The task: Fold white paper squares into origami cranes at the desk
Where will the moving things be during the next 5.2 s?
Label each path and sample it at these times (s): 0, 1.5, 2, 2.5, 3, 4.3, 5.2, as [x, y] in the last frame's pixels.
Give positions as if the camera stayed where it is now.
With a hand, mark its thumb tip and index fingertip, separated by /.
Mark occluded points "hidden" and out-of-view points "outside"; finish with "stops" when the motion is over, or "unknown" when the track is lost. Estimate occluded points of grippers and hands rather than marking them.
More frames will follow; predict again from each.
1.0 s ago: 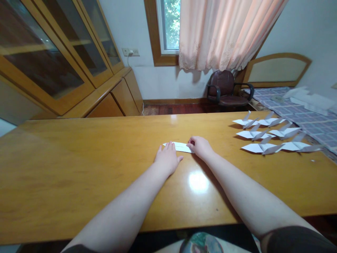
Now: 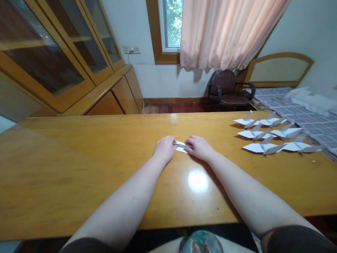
white partly folded origami paper: [181, 146] [184, 143] [185, 143] [185, 147] [186, 149] [188, 148] [187, 146]
left hand: [176, 146]/[176, 144] [184, 140]/[181, 142] [186, 143]/[181, 137] [183, 144]/[177, 140] [183, 153]/[185, 145] [190, 158]/[188, 142] [197, 169]/[193, 150]
right hand: [186, 149]/[186, 146] [185, 143]/[186, 140] [184, 142]/[185, 143] [185, 143]/[189, 147] [188, 145]/[189, 145] [188, 145]/[191, 151] [190, 145]/[192, 150]

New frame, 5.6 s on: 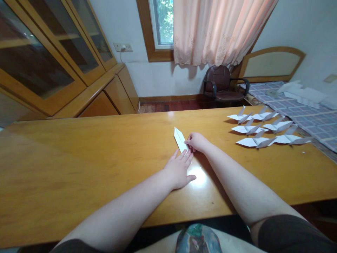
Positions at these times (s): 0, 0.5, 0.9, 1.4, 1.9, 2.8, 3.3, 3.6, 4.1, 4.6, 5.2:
white partly folded origami paper: [182, 143] [182, 144] [183, 145] [183, 144] [184, 145] [183, 145] [183, 144] [183, 143] [180, 146] [178, 146] [175, 145]
right hand: [185, 143]/[188, 146] [185, 143]/[187, 144] [184, 142]/[181, 141] [184, 142]/[179, 140] [187, 143]/[179, 140] [183, 144]/[179, 143] [182, 141]/[183, 140] [184, 140]/[183, 134] [180, 141]/[179, 141] [180, 141]/[178, 138] [179, 142]/[179, 135]

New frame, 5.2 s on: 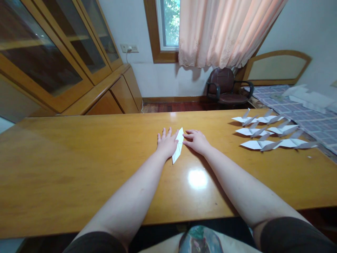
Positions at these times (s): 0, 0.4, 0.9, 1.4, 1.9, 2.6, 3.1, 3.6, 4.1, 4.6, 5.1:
white partly folded origami paper: [179, 145] [177, 143] [179, 145] [182, 147] [187, 147] [186, 143] [186, 139] [182, 142] [183, 147] [183, 147] [182, 139]
left hand: [178, 140]/[178, 130] [175, 139]/[176, 135] [178, 140]/[174, 134] [180, 143]/[181, 137] [182, 140]/[177, 129] [181, 137]/[177, 132] [180, 135]/[179, 133] [180, 136]/[182, 134] [180, 142]/[178, 132] [182, 151]/[185, 147] [183, 145]/[182, 147]
right hand: [182, 142]/[182, 135] [182, 140]/[182, 136] [182, 143]/[184, 135] [183, 143]/[185, 136] [185, 140]/[186, 140] [184, 138]/[186, 131] [183, 139]/[184, 138] [182, 141]/[179, 138] [185, 142]/[184, 141] [189, 146]/[183, 144] [185, 145]/[184, 146]

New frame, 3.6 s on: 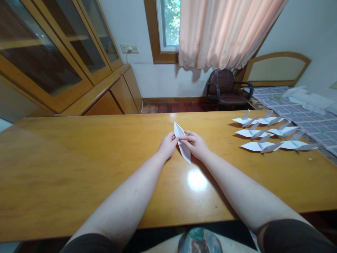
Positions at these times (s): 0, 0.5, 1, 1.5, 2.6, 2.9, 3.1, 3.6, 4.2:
left hand: [180, 137]/[181, 135] [179, 143]/[178, 133] [182, 152]/[185, 148] [183, 147]/[182, 148] [179, 144]/[180, 143] [180, 145]/[180, 145] [180, 146]/[181, 145] [188, 154]/[184, 139] [180, 140]/[175, 131]
right hand: [182, 142]/[179, 140] [184, 143]/[183, 142] [188, 147]/[183, 145] [185, 146]/[184, 147] [185, 145]/[185, 140] [184, 144]/[182, 143] [184, 144]/[182, 141] [182, 147]/[181, 137] [185, 138]/[182, 132]

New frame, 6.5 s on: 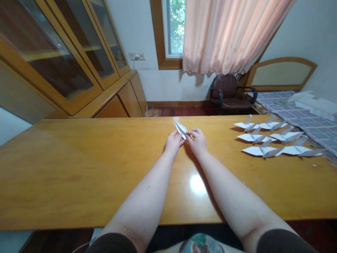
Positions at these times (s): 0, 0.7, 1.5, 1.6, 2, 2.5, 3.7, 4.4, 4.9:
white partly folded origami paper: [181, 131] [180, 129] [183, 129] [184, 129] [186, 131] [184, 137] [186, 140] [185, 146] [183, 145]
right hand: [186, 134]/[184, 134] [186, 136]/[182, 130] [183, 136]/[182, 134] [184, 136]/[183, 134] [185, 135]/[185, 131] [182, 137]/[183, 140] [185, 135]/[183, 133] [181, 144]/[185, 145] [181, 145]/[184, 147]

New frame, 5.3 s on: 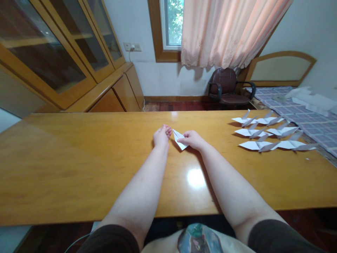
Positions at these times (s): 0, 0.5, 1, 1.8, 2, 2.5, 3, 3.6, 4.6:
white partly folded origami paper: [181, 140] [185, 131] [184, 133] [184, 134] [183, 134] [184, 135] stops
left hand: [167, 125]/[169, 126] [180, 127]/[180, 125] [181, 129]/[179, 123] [179, 130]/[178, 126] [178, 131]/[178, 127] [179, 130]/[178, 129] [181, 129]/[181, 129] stops
right hand: [178, 140]/[183, 142] [184, 127]/[182, 131] [185, 127]/[181, 132] [182, 130]/[183, 135] [182, 130]/[183, 135] [181, 130]/[182, 135] [182, 130]/[182, 133] stops

